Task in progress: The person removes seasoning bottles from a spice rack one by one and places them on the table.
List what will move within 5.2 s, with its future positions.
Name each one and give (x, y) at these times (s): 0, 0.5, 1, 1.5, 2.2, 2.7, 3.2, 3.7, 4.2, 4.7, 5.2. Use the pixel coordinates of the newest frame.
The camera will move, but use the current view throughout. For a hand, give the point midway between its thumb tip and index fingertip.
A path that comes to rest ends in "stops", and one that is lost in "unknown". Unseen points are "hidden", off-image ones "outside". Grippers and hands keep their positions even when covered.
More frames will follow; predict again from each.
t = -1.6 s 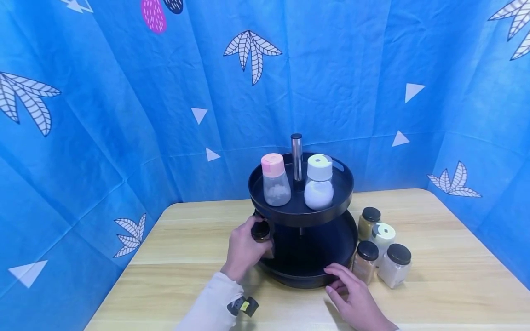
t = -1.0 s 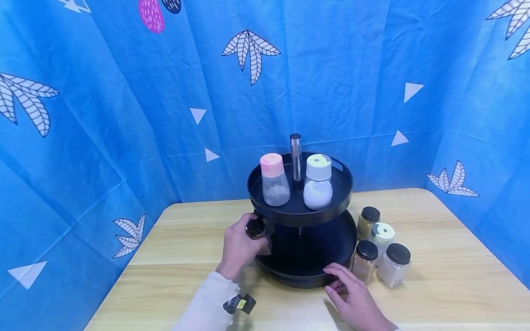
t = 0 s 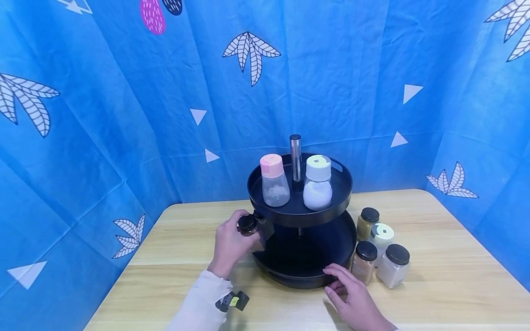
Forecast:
black-lidded jar of brown spice: (252, 233) (245, 234) (238, 233) (232, 236) (232, 239) stops
left hand: (251, 225) (245, 224) (236, 223) (229, 226) (228, 232) (231, 235) (231, 236) (231, 237) (232, 237) (233, 229) (241, 228)

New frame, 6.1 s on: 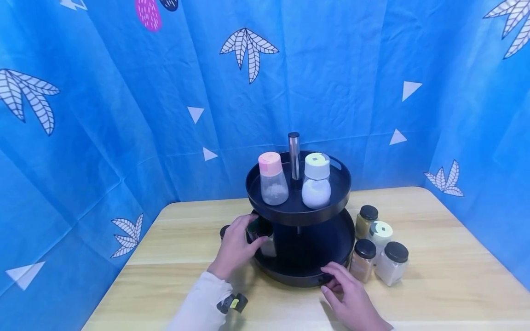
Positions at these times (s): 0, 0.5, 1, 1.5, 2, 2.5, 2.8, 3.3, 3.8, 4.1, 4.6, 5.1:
black-lidded square jar of pale gray powder: (267, 241) (269, 240) (271, 242) (275, 246) (279, 249) (281, 252) (281, 251) (279, 249) (280, 249) (279, 248) (276, 249) (274, 250)
left hand: (259, 227) (268, 232) (270, 236) (275, 239) (279, 240) (281, 239) (280, 240) (278, 239) (278, 239) (277, 239) (276, 238) (273, 237)

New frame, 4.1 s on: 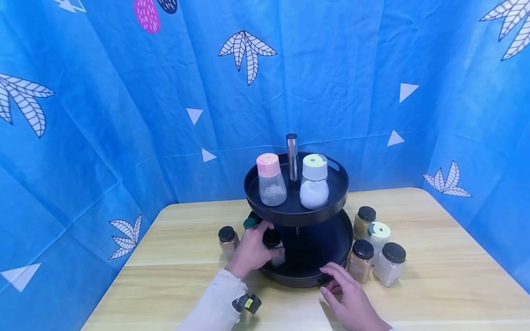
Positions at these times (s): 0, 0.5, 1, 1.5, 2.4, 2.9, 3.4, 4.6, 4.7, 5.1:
black-lidded square jar of pale gray powder: (274, 247) (272, 247) (270, 246) (268, 246) (264, 245) (261, 245) (258, 244) (242, 243) (241, 243) (238, 245)
left hand: (276, 240) (274, 239) (272, 238) (268, 237) (264, 238) (260, 238) (258, 236) (242, 234) (241, 235) (238, 236)

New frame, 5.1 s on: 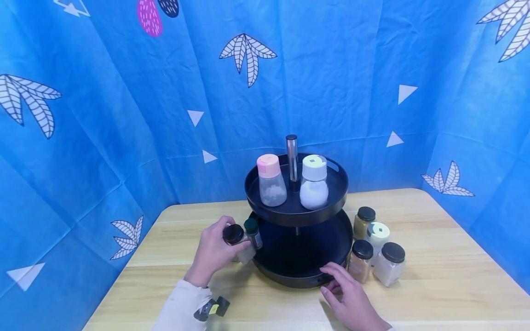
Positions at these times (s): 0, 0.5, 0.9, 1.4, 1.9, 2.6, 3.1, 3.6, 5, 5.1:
black-lidded square jar of pale gray powder: (239, 245) (235, 248) (236, 251) (239, 255) (240, 258) (242, 260) stops
left hand: (239, 236) (234, 240) (235, 243) (237, 248) (238, 250) (240, 252) (242, 251) (239, 244) (254, 224) (254, 225)

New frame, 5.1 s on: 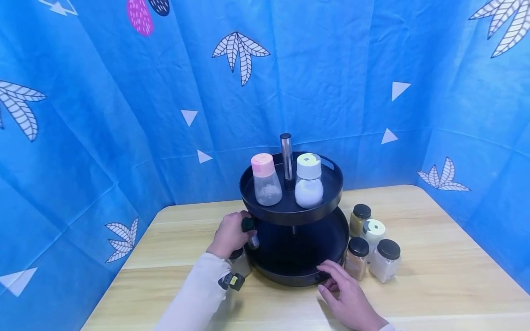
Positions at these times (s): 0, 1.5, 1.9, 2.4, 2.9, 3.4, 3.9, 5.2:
small green-capped spice bottle: (251, 233) (250, 234) (248, 233) (246, 232) (246, 230) (241, 227) (235, 224) (213, 229)
left hand: (250, 225) (247, 226) (246, 225) (244, 224) (245, 221) (239, 217) (233, 214) (209, 217)

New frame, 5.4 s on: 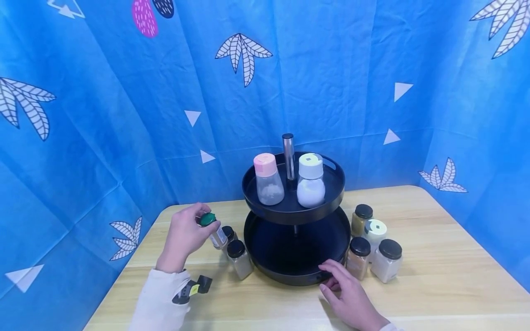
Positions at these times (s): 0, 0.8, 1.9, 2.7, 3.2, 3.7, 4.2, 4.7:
small green-capped spice bottle: (213, 230) (214, 242) (221, 257) (219, 260) (210, 259) stops
left hand: (210, 218) (210, 230) (217, 249) (220, 251) (221, 235) (266, 210) (288, 215) (286, 217)
right hand: (317, 278) (317, 278) (317, 278) (316, 279) (318, 271) (330, 203) (313, 172) (309, 174)

